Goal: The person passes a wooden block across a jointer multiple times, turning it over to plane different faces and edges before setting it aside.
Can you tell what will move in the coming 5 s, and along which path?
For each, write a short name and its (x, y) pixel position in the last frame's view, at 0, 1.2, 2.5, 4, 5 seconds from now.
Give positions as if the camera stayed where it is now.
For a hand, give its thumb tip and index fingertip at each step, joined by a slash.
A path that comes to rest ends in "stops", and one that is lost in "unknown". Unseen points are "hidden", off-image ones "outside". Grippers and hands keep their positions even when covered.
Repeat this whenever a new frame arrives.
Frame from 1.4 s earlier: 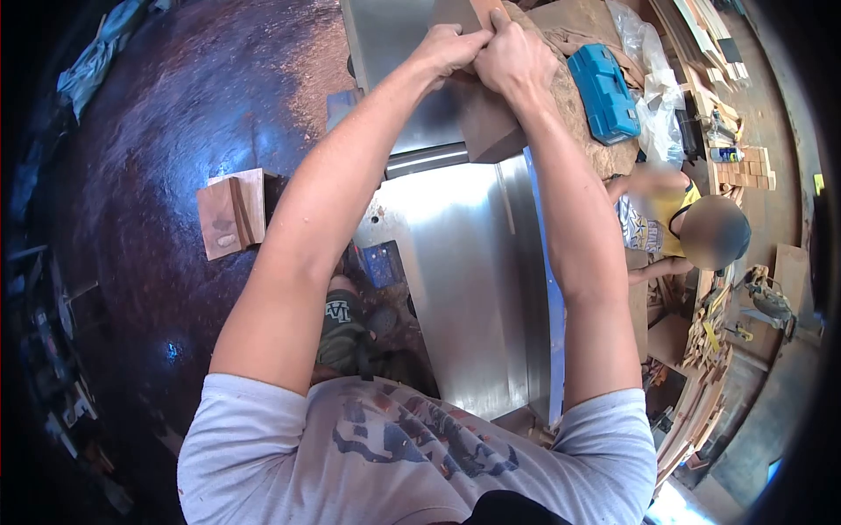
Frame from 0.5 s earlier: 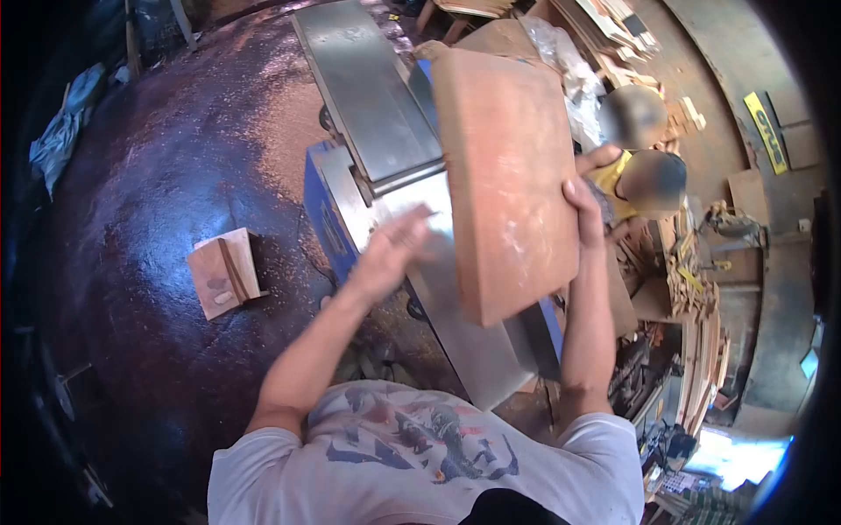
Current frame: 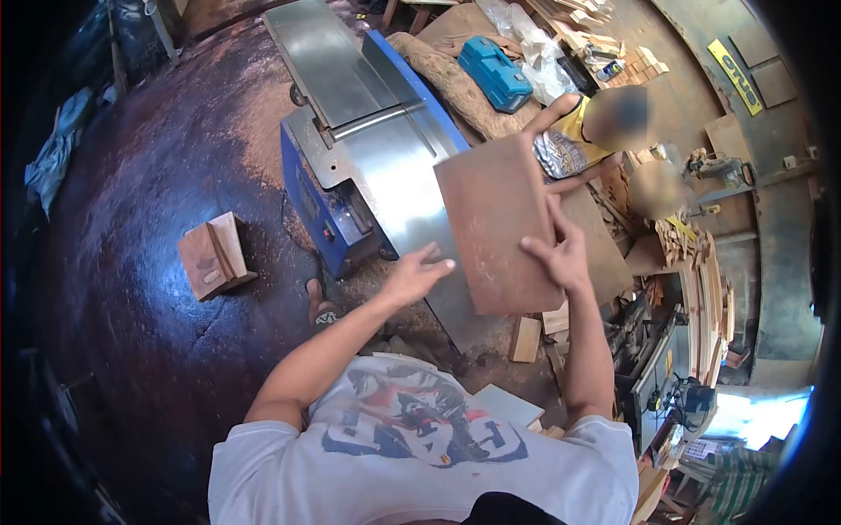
thick reddish wooden block: (499, 226) (440, 136) (401, 86) (356, 35) (461, 209)
left hand: (457, 264)/(437, 244) (478, 159)/(431, 144) (430, 91)/(389, 88) (369, 26)/(346, 33) (477, 288)/(463, 235)
right hand: (527, 233)/(541, 202) (474, 171)/(474, 135) (424, 106)/(427, 74) (363, 35)/(374, 15) (506, 226)/(462, 214)

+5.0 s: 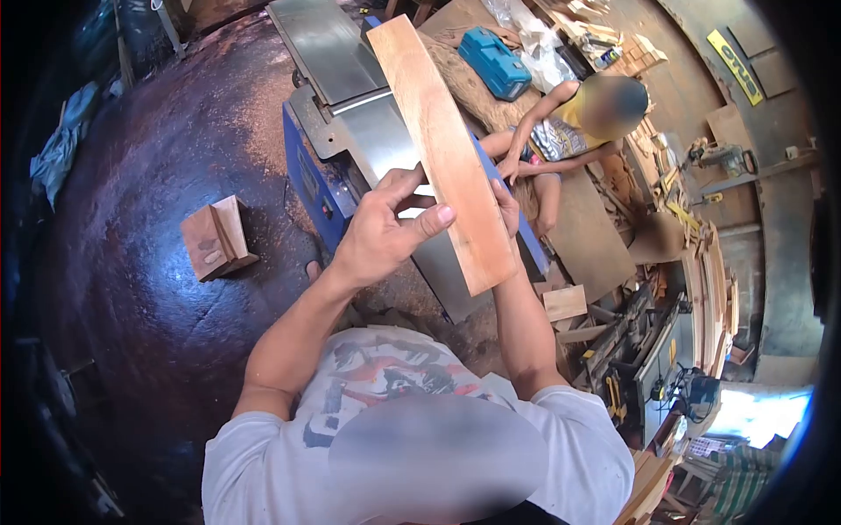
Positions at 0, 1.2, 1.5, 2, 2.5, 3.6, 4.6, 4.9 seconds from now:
thick reddish wooden block: (444, 155) (486, 181) (485, 192) (498, 200) (484, 193) (460, 219) (451, 121) (458, 127)
left hand: (453, 213)/(443, 172) (514, 276)/(506, 188) (519, 278)/(517, 196) (507, 346)/(529, 309) (469, 246)/(456, 226) (431, 200)/(459, 177) (487, 144)/(463, 154) (476, 131)/(464, 139)
right hand: (493, 179)/(449, 169) (496, 235)/(483, 189) (513, 229)/(498, 185) (495, 248)/(464, 222) (501, 246)/(468, 225) (492, 272)/(511, 217) (478, 171)/(488, 132) (475, 163)/(486, 120)

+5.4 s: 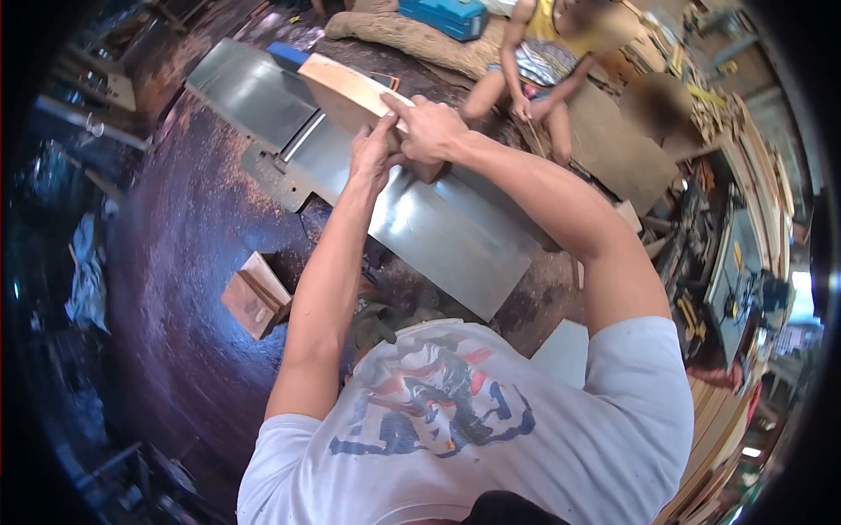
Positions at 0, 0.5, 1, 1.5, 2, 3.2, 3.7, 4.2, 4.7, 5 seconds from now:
thick reddish wooden block: (368, 112) (328, 96) (296, 79) (270, 66) (255, 72) (407, 139) (353, 108) (337, 99) (314, 85) (301, 79)
left hand: (391, 112)/(386, 119) (358, 92)/(355, 102) (311, 66)/(317, 81) (275, 50)/(282, 64) (223, 80)/(233, 81) (453, 146)/(411, 153) (381, 106)/(368, 110) (364, 95)/(353, 102) (333, 77)/(323, 91) (311, 68)/(297, 87)
right hand: (402, 150)/(387, 95) (371, 121)/(351, 77) (323, 90)/(307, 56) (287, 70)/(275, 44) (274, 69)/(282, 43) (461, 182)/(452, 129) (402, 138)/(379, 88) (380, 125)/(363, 80) (352, 105)/(335, 67) (327, 97)/(313, 61)

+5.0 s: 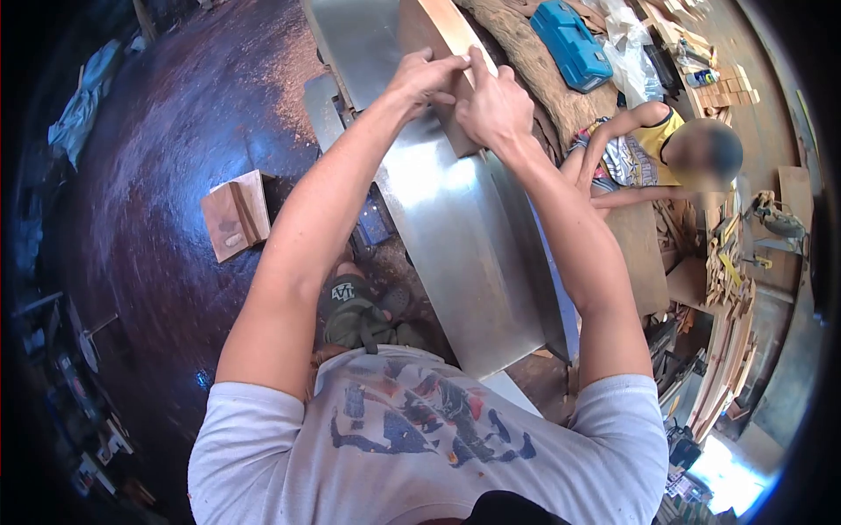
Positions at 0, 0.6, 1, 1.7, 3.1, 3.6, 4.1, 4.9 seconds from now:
thick reddish wooden block: (447, 59) (425, 23) outside (532, 236) (497, 150) (485, 120) (463, 73) (435, 30)
left hand: (472, 59)/(427, 56) (439, 12)/(430, 20) outside (456, 264)/(467, 235) (528, 189)/(498, 148) (519, 152)/(498, 120) (491, 93)/(454, 67) (451, 26)/(429, 19)
right hand: (465, 103)/(476, 50) (438, 53)/(448, 7) (397, 10)/outside (582, 311)/(581, 253) (523, 220)/(548, 156) (508, 177)/(530, 122) (481, 117)/(492, 68) (446, 50)/(456, 18)

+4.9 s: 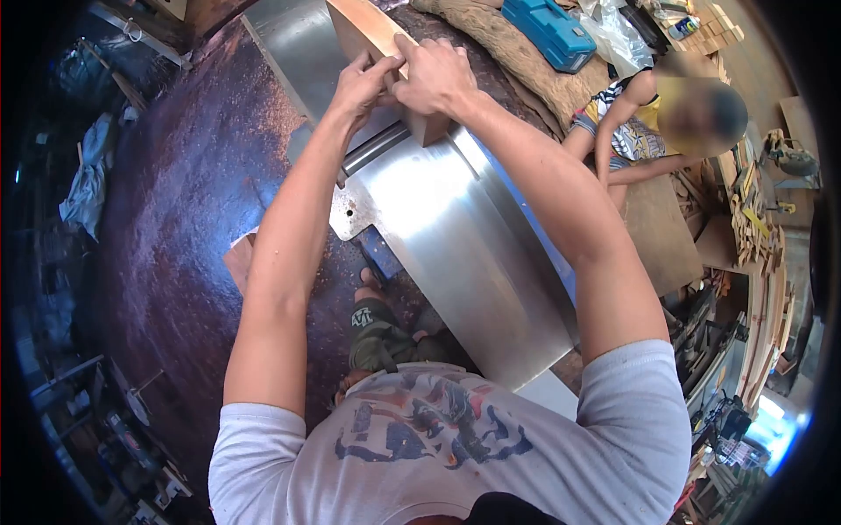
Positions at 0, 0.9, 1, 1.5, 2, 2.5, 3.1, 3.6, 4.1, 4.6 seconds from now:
thick reddish wooden block: (388, 63) (371, 55) (418, 118) (538, 315) (539, 270) (543, 272) (528, 250) (486, 202) (469, 171) (443, 142)
left hand: (401, 56)/(382, 51) (305, 67)/(305, 50) (314, 142)/(315, 118) (465, 324)/(452, 290) (564, 304)/(523, 252) (564, 298)/(526, 242) (555, 286)/(499, 234) (530, 240)/(476, 188) (506, 192)/(456, 144) (480, 157)/(434, 114)
right hand: (403, 82)/(405, 45) (415, 83)/(431, 22) (503, 161)/(501, 99) (570, 374)/(598, 312) (565, 336)/(584, 303) (632, 362)/(630, 353) (587, 349)/(621, 316) (527, 266)/(545, 205) (505, 223)/(508, 155) (481, 192)/(482, 125)

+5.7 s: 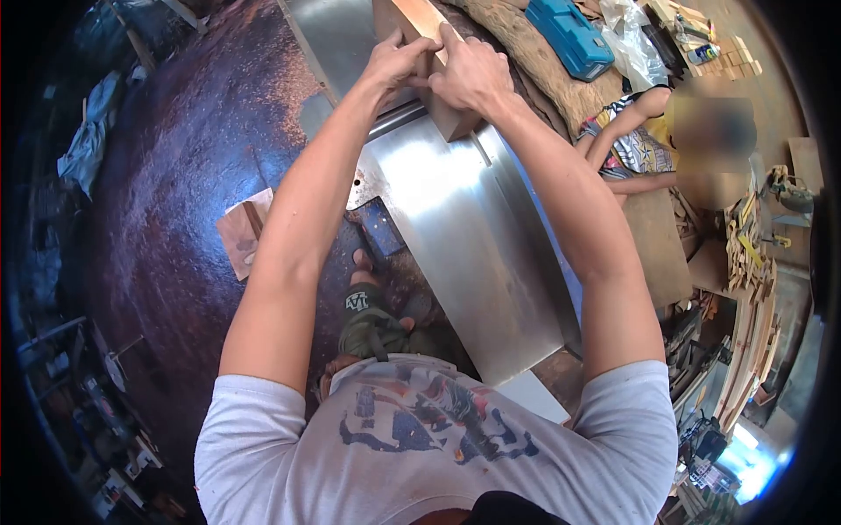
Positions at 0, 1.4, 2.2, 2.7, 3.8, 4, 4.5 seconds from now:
thick reddish wooden block: (423, 55) (222, 219) (227, 304) (230, 240) hidden hidden hidden
left hand: (442, 42)/(420, 33) (217, 321)/(230, 258) (226, 328)/(228, 315) (243, 272)/(236, 272) (282, 345)/(276, 326) (343, 395)/(345, 374) (436, 453)/(450, 443)
right hand: (441, 77)/(449, 28) (292, 238)/(297, 172) (427, 420)/(433, 417) (387, 421)/(403, 411) (402, 468)/(394, 468) (405, 465)/(395, 465) (409, 461)/(402, 459)

